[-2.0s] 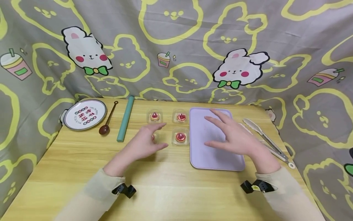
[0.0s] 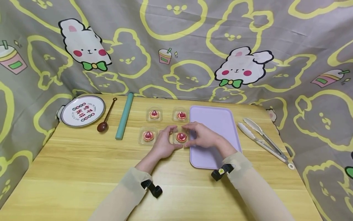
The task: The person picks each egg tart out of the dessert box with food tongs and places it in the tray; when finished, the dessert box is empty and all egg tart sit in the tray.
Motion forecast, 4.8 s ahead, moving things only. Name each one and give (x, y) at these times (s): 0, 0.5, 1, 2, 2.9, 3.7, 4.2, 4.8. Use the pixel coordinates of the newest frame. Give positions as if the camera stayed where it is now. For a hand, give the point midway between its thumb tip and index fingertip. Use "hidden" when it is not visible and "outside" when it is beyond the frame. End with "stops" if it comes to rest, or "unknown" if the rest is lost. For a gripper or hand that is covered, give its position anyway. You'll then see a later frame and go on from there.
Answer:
left hand: (180, 136) (180, 140) (179, 140) (178, 134) (180, 136) (172, 137) (172, 131) (171, 136)

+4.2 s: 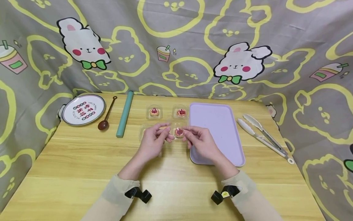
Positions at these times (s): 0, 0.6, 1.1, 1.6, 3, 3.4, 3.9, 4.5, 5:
clear plastic dome lid: (176, 131) (177, 135) (178, 146) (179, 150) stops
left hand: (171, 128) (170, 133) (172, 144) (175, 151) (139, 135) (142, 133) (146, 135) (147, 137) (147, 138)
right hand: (183, 131) (184, 135) (184, 146) (184, 152) (168, 139) (153, 131) (149, 135) stops

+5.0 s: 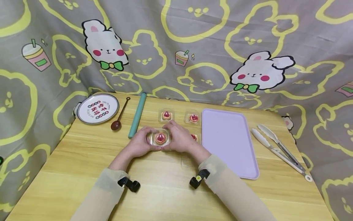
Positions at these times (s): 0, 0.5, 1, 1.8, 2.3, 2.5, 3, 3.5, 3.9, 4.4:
clear plastic dome lid: (160, 138) (160, 137) (167, 136) (180, 144) (182, 143) (182, 140) (182, 141) (182, 138) (178, 145) (168, 151)
left hand: (159, 141) (160, 141) (156, 138) (177, 143) (175, 143) (175, 145) (176, 142) (175, 135) (171, 141) (162, 152)
right hand: (161, 139) (162, 138) (169, 136) (188, 143) (190, 143) (191, 145) (190, 142) (190, 138) (186, 145) (173, 151)

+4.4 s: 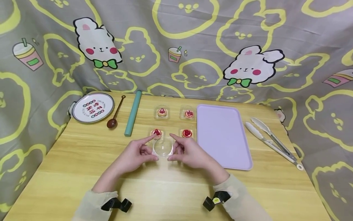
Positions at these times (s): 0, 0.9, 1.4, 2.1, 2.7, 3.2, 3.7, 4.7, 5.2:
clear plastic dome lid: (163, 147) (160, 153) (164, 156) stops
left hand: (157, 147) (153, 154) (153, 149) (176, 118) (183, 111) (186, 114) (186, 117) (185, 112) (189, 116)
right hand: (169, 147) (163, 157) (169, 151) (193, 119) (191, 112) (191, 113) (192, 115) (194, 113) (194, 117)

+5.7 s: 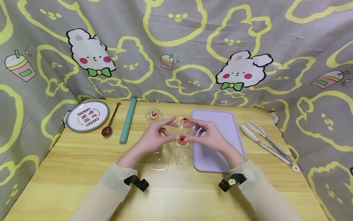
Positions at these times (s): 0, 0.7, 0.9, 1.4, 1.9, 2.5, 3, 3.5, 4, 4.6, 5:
clear plastic dome lid: (181, 130) (179, 137) (179, 137) (177, 138) (175, 143) (161, 146) (144, 149) (136, 157) (136, 159) stops
left hand: (178, 127) (171, 137) (170, 139) (170, 133) (169, 143) (156, 147) (137, 149) (129, 157) (128, 160) (124, 156) (124, 145)
right hand: (186, 129) (187, 136) (186, 134) (185, 132) (182, 143) (167, 147) (149, 149) (139, 157) (139, 161) (141, 160) (150, 151)

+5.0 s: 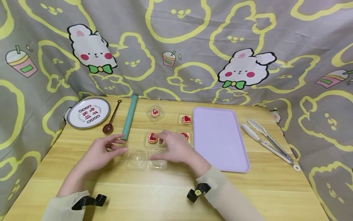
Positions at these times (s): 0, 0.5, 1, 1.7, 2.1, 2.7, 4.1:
left hand: (125, 143) (138, 122) (149, 115) (155, 113) (156, 114) stops
right hand: (151, 149) (163, 127) (163, 115) (158, 114) stops

